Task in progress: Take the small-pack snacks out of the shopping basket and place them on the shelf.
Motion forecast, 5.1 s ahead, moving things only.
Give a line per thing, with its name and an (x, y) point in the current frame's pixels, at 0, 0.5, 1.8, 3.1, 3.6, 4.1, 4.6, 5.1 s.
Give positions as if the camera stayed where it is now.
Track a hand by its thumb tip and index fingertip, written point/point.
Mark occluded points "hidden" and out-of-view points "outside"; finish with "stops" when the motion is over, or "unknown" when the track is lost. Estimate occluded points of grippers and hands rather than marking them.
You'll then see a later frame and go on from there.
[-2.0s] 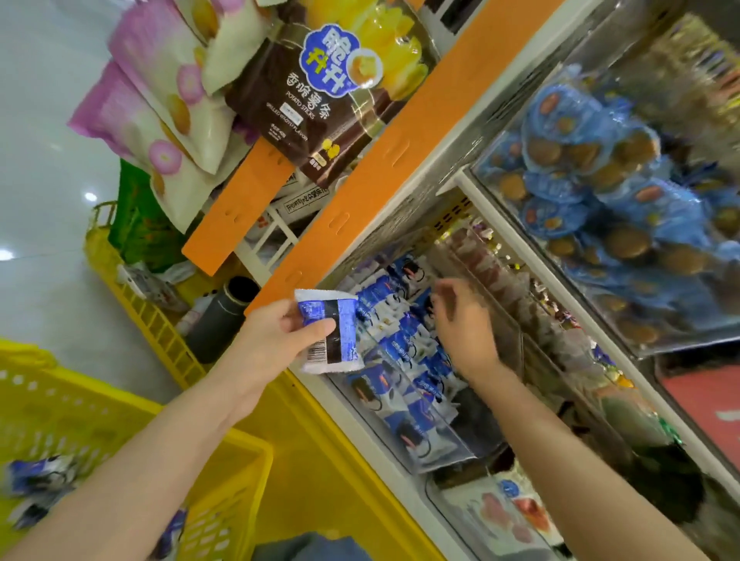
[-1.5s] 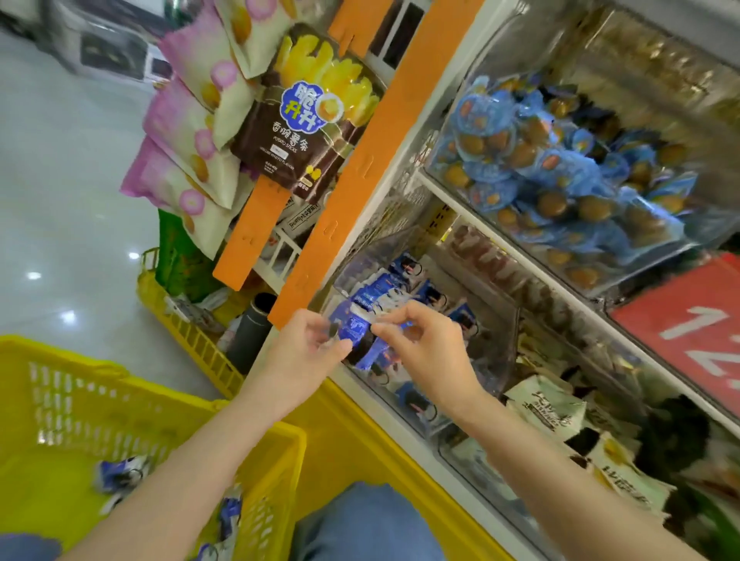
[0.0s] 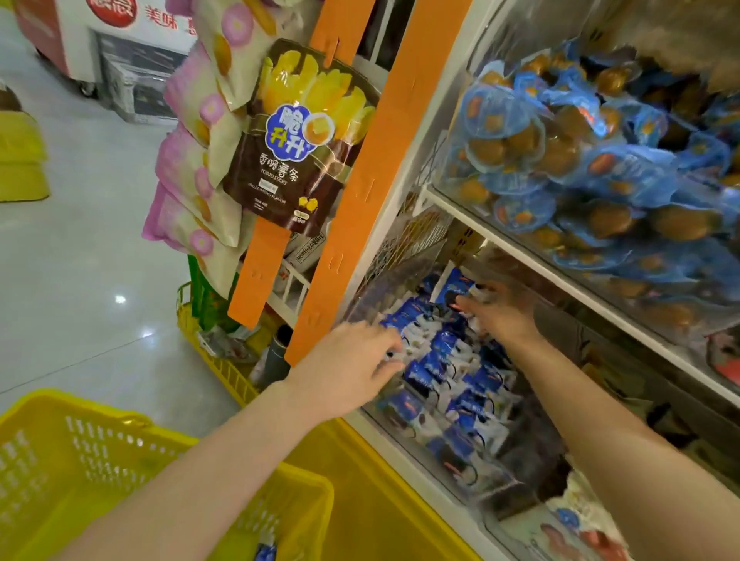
blue and white cookie packet: (457, 289) (435, 288) (432, 296) (432, 296) (432, 296) (432, 296) hidden hidden
blue and white cookie packet: hidden hidden hidden outside (217, 526) (294, 477) (422, 321) (434, 293)
blue and white cookie packet: hidden hidden outside outside (185, 545) (235, 464) (267, 413) (293, 387)
left hand: (410, 359)/(405, 346) (388, 357)/(384, 372) (189, 487)/(198, 470) outside (212, 514)/(205, 514) (255, 445)/(258, 430) (290, 394)/(277, 375) (299, 371)/(284, 354)
right hand: (453, 293)/(474, 285) (432, 290)/(445, 278) (249, 506)/(247, 476) outside/(225, 544) (237, 513)/(220, 517) (288, 466)/(303, 467) (419, 319)/(432, 318) (429, 294)/(462, 295)

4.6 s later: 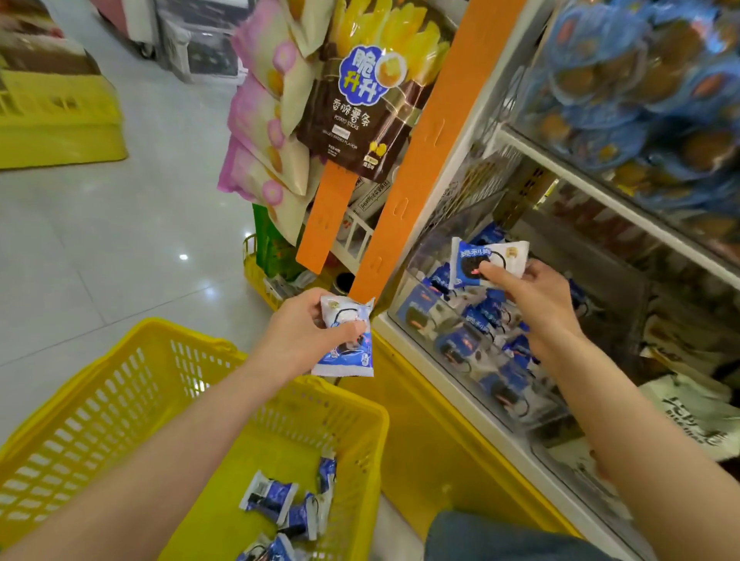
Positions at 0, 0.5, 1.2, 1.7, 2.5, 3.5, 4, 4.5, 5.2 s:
blue and white cookie packet: (487, 263) (493, 243) (504, 245) hidden hidden hidden hidden hidden hidden
blue and white cookie packet: (345, 337) (367, 317) (402, 321) (510, 266) (496, 251) (482, 256) (475, 256) stops
blue and white cookie packet: (303, 517) (303, 517) (303, 517) (303, 517) (303, 517) (303, 517) (303, 517) (303, 517) (295, 488)
blue and white cookie packet: (268, 496) (268, 496) (268, 496) (268, 496) (268, 496) (268, 496) (268, 496) (268, 496) (254, 513)
left hand: (363, 323)/(350, 308) (370, 304)/(356, 289) (398, 308)/(399, 288) (455, 296)/(458, 290) (451, 298)/(453, 302) (451, 300)/(457, 299) (313, 380)/(322, 368) (257, 474)/(268, 454) (261, 513)/(253, 506)
right hand: (481, 263)/(493, 263) (486, 244)/(521, 246) (420, 306)/(420, 278) (505, 256)/(521, 250) (494, 249)/(511, 248) (485, 253)/(511, 243) (357, 391)/(352, 378) (299, 508)/(300, 479) (296, 486)/(306, 478)

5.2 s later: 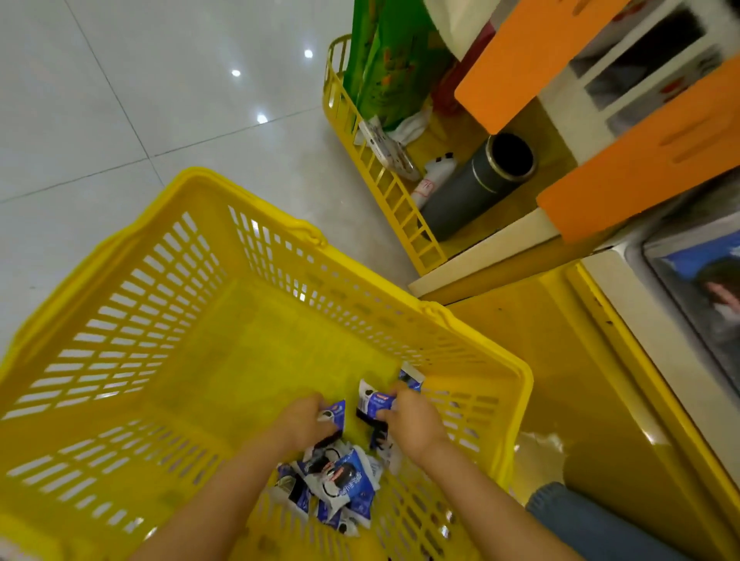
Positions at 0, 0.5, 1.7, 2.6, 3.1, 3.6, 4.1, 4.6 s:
blue and white cookie packet: (376, 406) (401, 384) outside outside outside outside outside hidden
blue and white cookie packet: (330, 421) (371, 388) outside outside hidden hidden outside outside
left hand: (336, 420)/(326, 406) (369, 355)/(399, 361) outside outside outside outside outside outside
right hand: (378, 406)/(388, 395) (400, 399)/(397, 365) outside outside outside outside outside outside

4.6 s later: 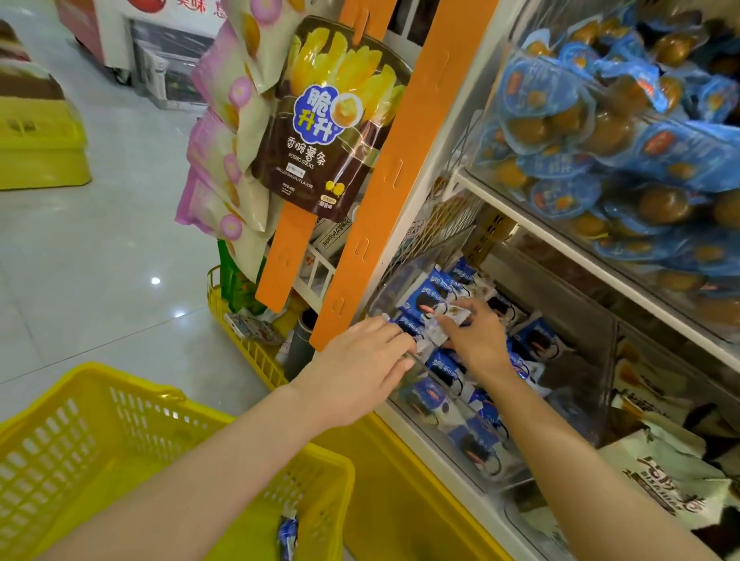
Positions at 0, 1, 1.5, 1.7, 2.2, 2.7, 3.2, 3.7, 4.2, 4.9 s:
blue and white cookie packet: hidden (278, 524) (278, 536) (257, 535) (243, 478) (278, 461) (276, 503) (298, 484) (443, 325) (424, 324)
blue and white cookie packet: hidden outside outside outside (194, 498) (218, 466) (237, 455) (254, 427) (294, 396) (309, 398)
left hand: (417, 354)/(425, 342) (212, 557)/(219, 543) outside outside (206, 483)/(214, 489) (251, 467)/(231, 443) (270, 438)/(268, 414) (293, 406)/(280, 389) (308, 366)/(300, 362) (325, 370)/(320, 360)
right hand: (439, 315)/(451, 305) (273, 511)/(283, 490) (269, 537)/(286, 510) (247, 534)/(263, 507) (240, 488)/(240, 467) (297, 446)/(280, 446) (321, 507)/(269, 502) (292, 477)/(298, 457) (444, 331)/(459, 328) (424, 318)/(436, 304)

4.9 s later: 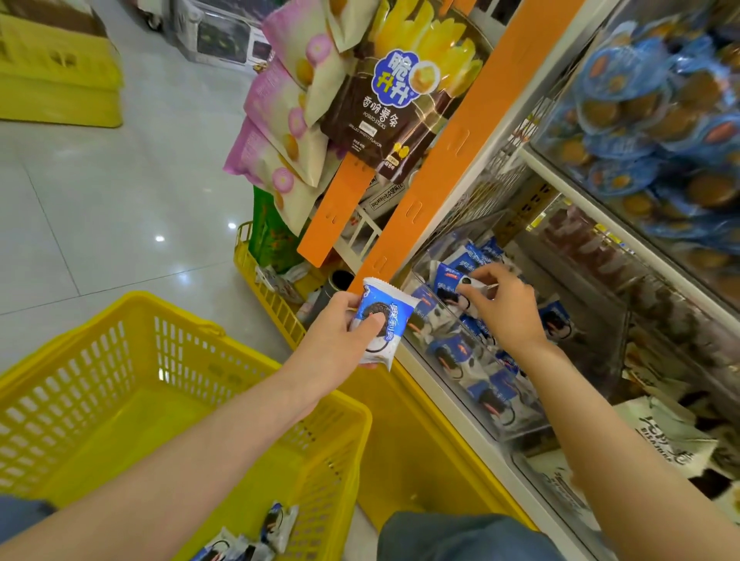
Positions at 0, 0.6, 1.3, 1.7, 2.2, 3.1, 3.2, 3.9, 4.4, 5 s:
blue and white cookie packet: (382, 322) (407, 322) (469, 343) (478, 274) (448, 279) hidden hidden hidden (451, 285) (451, 285)
blue and white cookie packet: (279, 525) (279, 525) (279, 525) (279, 525) (279, 525) (279, 525) (279, 525) (260, 486) (309, 433) (540, 289)
blue and white cookie packet: (211, 558) (211, 558) (211, 558) (211, 558) (211, 558) (211, 558) (211, 558) (226, 506) (260, 441) (404, 323)
left hand: (379, 311)/(375, 302) (406, 339)/(401, 303) (447, 344)/(451, 328) (453, 325)/(463, 305) (449, 328)/(464, 304) (208, 506)/(213, 489) (215, 518)/(218, 502) (235, 510)/(228, 504) (274, 437)/(275, 420) (410, 322)/(400, 301)
right hand: (460, 283)/(471, 273) (448, 287)/(438, 272) (466, 340)/(469, 338) (485, 273)/(499, 260) (459, 292)/(461, 274) (257, 495)/(261, 475) (262, 507)/(269, 486) (247, 484)/(263, 466) (304, 427)/(311, 414) (537, 274)/(555, 280)

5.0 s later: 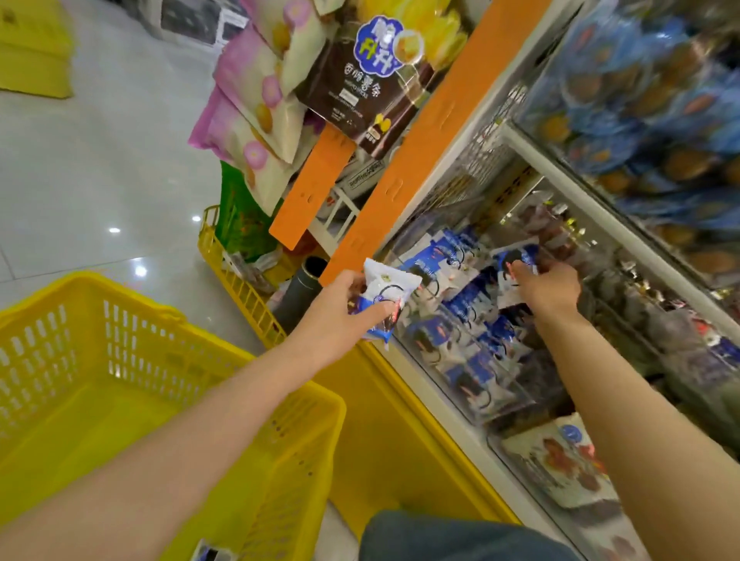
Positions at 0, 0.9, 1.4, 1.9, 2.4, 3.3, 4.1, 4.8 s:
blue and white cookie packet: (516, 273) (495, 279) (524, 283) hidden hidden hidden hidden hidden
blue and white cookie packet: (384, 301) (423, 284) (435, 308) (524, 286) (499, 276) (523, 291) hidden hidden
blue and white cookie packet: outside outside outside outside outside outside outside (140, 547)
blue and white cookie packet: outside outside outside outside outside outside outside (204, 516)
left hand: (391, 300)/(379, 280) (420, 282)/(419, 264) (439, 314)/(430, 284) (455, 284)/(461, 264) (441, 295)/(441, 298) (430, 309)/(442, 283) (159, 507)/(164, 499) (162, 515)/(145, 527)
right hand: (514, 257)/(529, 265) (496, 268)/(509, 266) (429, 307)/(425, 265) (518, 277)/(529, 261) (493, 274)/(502, 263) (450, 354)/(462, 307) (204, 512)/(207, 485) (199, 519)/(217, 507)

